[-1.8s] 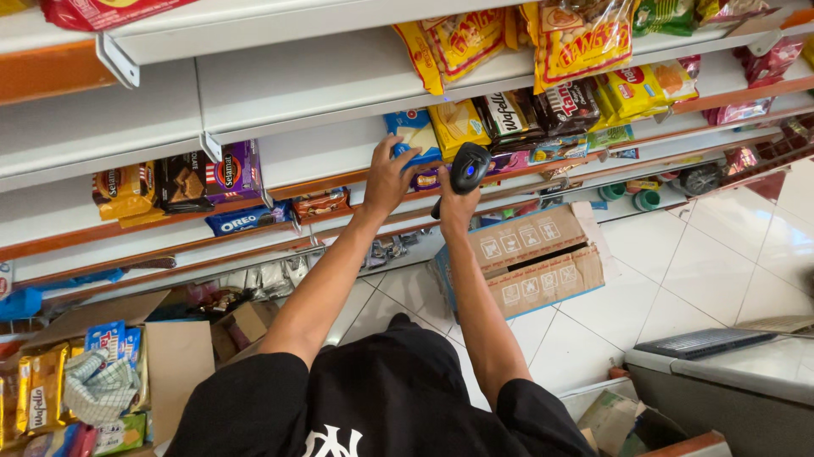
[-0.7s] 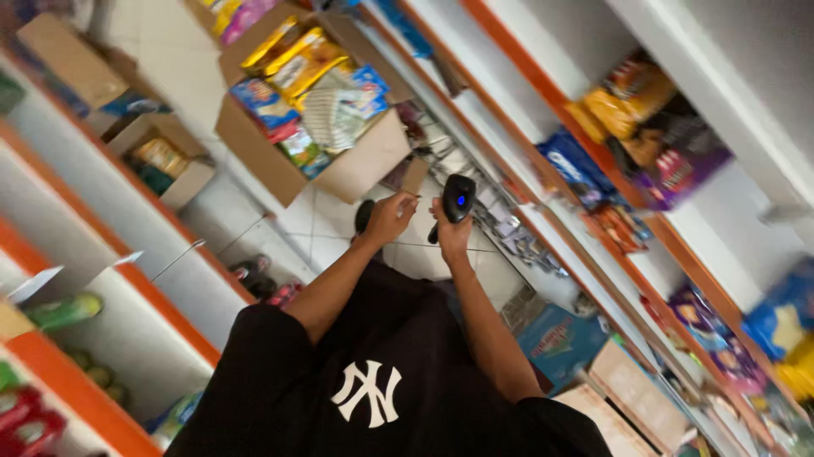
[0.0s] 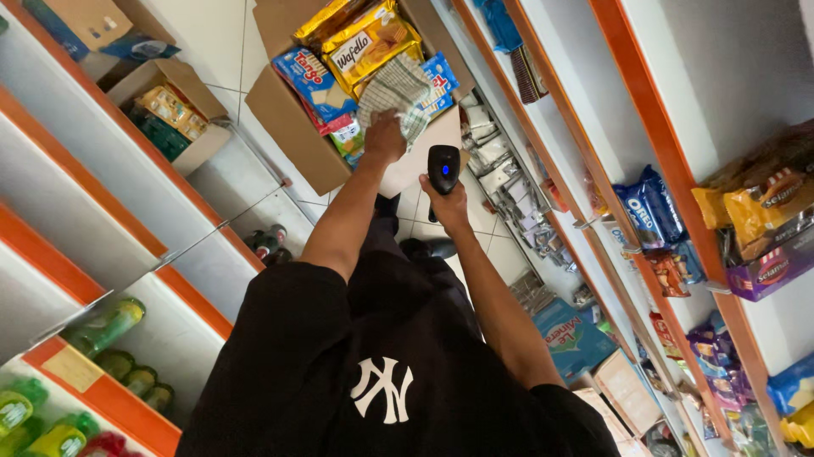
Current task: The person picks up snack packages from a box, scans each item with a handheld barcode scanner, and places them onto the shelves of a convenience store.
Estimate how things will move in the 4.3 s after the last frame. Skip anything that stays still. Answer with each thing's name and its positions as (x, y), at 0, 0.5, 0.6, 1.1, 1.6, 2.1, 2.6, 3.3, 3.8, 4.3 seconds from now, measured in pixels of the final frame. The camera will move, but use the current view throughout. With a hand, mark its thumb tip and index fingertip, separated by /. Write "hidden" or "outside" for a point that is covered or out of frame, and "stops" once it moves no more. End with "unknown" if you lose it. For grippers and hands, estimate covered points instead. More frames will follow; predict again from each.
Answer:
black handheld barcode scanner: (443, 168) (421, 160) (414, 165) (417, 145) (499, 152) (610, 248) (692, 358) (700, 399) (679, 388) (661, 406)
blue Tango wafer pack: (313, 84) (342, 95) (339, 101) (367, 148) (464, 151) (564, 219) (635, 302) (647, 324) (642, 309) (674, 334)
green and white checkered cloth: (396, 94) (390, 153) stops
left hand: (399, 143)/(403, 126) (361, 122)/(363, 138) (356, 126)/(353, 143) (366, 156)/(360, 159) (487, 220)/(481, 216) (561, 225)/(557, 200) (625, 316)/(614, 284) (645, 353)/(633, 322) (637, 340)/(633, 316) (660, 359)/(659, 341)
right hand: (420, 181)/(426, 184) (401, 178)/(414, 187) (396, 181)/(408, 187) (397, 164)/(404, 162) (489, 169)/(473, 166) (576, 261)/(576, 242) (647, 344)/(671, 341) (661, 382)/(680, 382) (646, 367)/(661, 370) (644, 386)/(647, 385)

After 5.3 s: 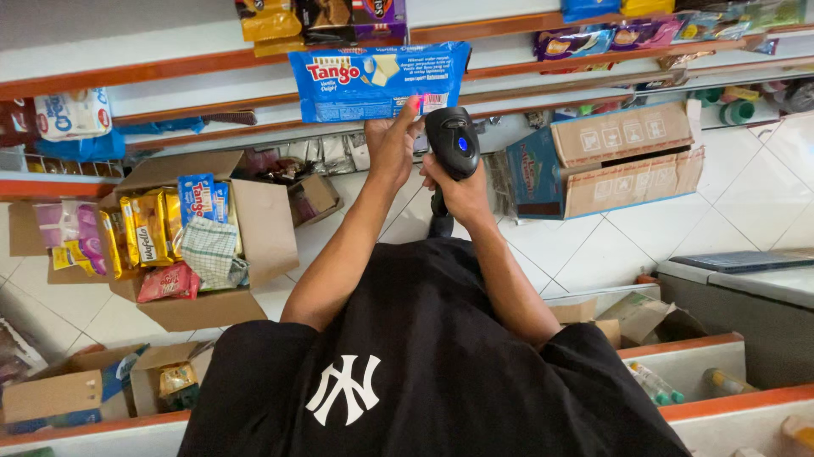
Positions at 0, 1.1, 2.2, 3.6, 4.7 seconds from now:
black handheld barcode scanner: (453, 142) (658, 87) outside (575, 49) (269, 207)
blue Tango wafer pack: (379, 83) (585, 86) outside outside outside
left hand: (412, 101)/(405, 86) (589, 87)/(592, 54) outside (553, 51)/(551, 41) (268, 238)/(256, 233)
right hand: (425, 161)/(427, 162) (650, 100)/(631, 84) outside (548, 56)/(550, 64) (260, 224)/(270, 218)

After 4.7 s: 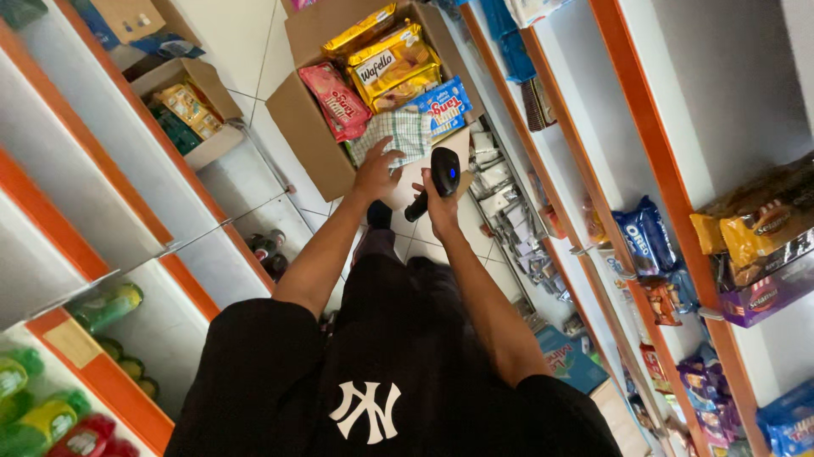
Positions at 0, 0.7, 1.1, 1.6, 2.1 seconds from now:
black handheld barcode scanner: (444, 171) (441, 159) (445, 158) (452, 156) (452, 157)
blue Tango wafer pack: (436, 108) (436, 108) (436, 108) (428, 103) (433, 71)
green and white checkered cloth: (393, 135) (387, 154) stops
left hand: (397, 168)/(399, 154) (369, 177)/(365, 152) (408, 142)/(398, 110) (407, 140)/(382, 97) (414, 114)/(399, 94)
right hand: (426, 174)/(427, 170) (422, 161)/(422, 161) (427, 158)/(428, 158) (436, 154)/(433, 156) (438, 154)/(433, 156)

